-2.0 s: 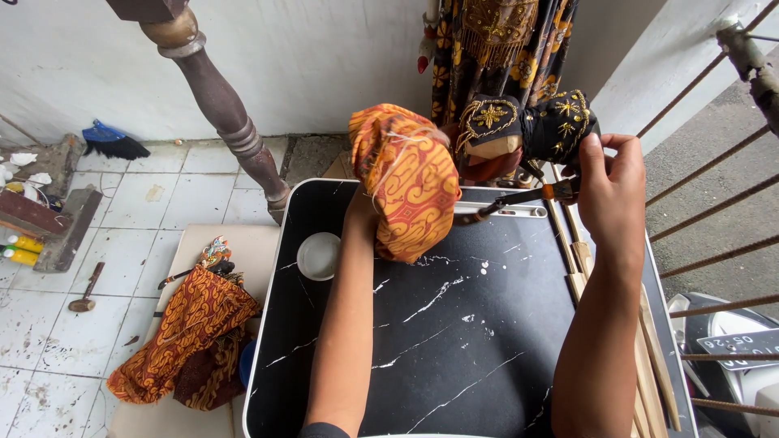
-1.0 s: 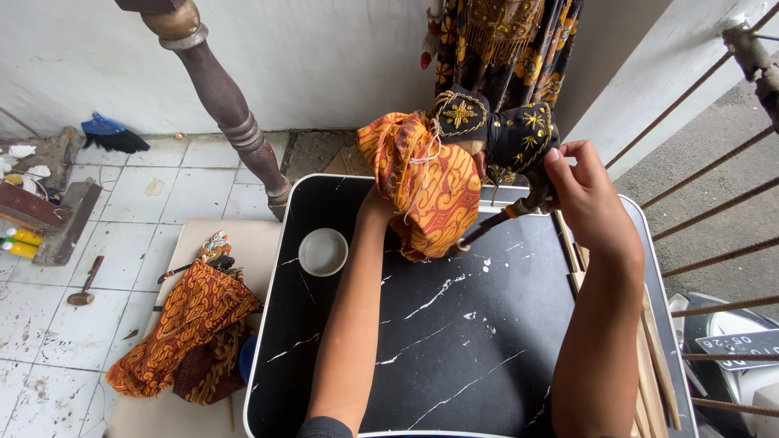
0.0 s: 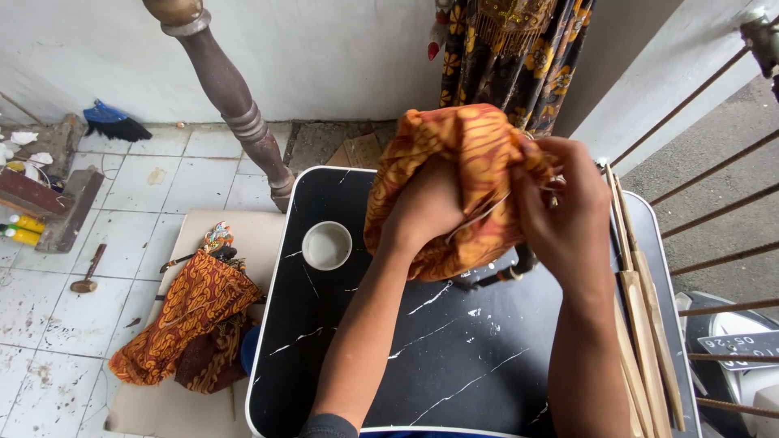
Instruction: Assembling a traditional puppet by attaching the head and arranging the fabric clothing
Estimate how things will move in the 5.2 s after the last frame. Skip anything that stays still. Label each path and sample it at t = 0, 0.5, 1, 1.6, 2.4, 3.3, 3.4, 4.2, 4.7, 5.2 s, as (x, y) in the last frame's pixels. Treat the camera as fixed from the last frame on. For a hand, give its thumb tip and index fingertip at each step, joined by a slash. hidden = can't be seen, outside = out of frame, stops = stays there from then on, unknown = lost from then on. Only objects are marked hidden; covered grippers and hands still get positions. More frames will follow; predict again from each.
orange batik fabric skirt: (469, 183) (490, 250) (464, 248) (467, 250) (460, 245) (465, 243) (469, 245) (480, 235) (496, 225) (509, 228)
wooden puppet torso with black embroidered top: (504, 155) (494, 200) (481, 201) (486, 189) (488, 206) (484, 208) (488, 211) (493, 205) (489, 200) (494, 208)
left hand: (481, 182)/(488, 181) (495, 229)/(496, 176) (468, 231)/(492, 160) (473, 178)/(481, 149) (458, 207)/(460, 154) (454, 193)/(468, 148) (462, 202)/(493, 167) (490, 218)/(482, 195) (486, 220)/(476, 182) (501, 243)/(514, 195)
right hand: (520, 170)/(530, 150) (560, 238)/(550, 211) (494, 246)/(502, 179) (504, 199)/(517, 207) (536, 224)/(522, 201) (535, 238)/(534, 202) (529, 222)/(525, 197) (530, 239)/(535, 163) (545, 213)/(547, 212) (555, 234)/(550, 220)

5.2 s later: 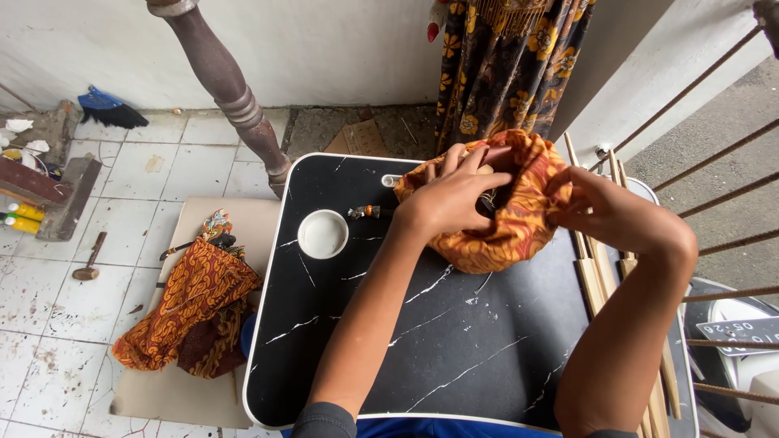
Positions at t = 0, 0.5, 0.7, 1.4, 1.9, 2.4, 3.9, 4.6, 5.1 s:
orange batik fabric skirt: (505, 213) (511, 237) (510, 242) (517, 242) (517, 250) (516, 250) (508, 242) (520, 248) (517, 241)
wooden puppet torso with black embroidered top: (491, 192) (506, 210) (514, 212) (513, 211) (524, 218) (527, 214) (507, 193) (515, 201) (520, 201)
left hand: (497, 228)/(511, 179) (499, 253)/(520, 218) (501, 240)/(502, 211) (526, 249)/(527, 192) (507, 270)/(499, 250) (535, 257)/(512, 207) (493, 204)/(489, 179) (494, 231)/(531, 200) (515, 212)/(524, 208)
right hand: (552, 219)/(548, 205) (550, 234)/(533, 187) (563, 237)/(537, 222) (549, 223)/(535, 217) (549, 244)/(533, 191) (558, 237)/(542, 202) (560, 232)/(525, 211) (544, 207)/(540, 204) (538, 201)/(545, 183)

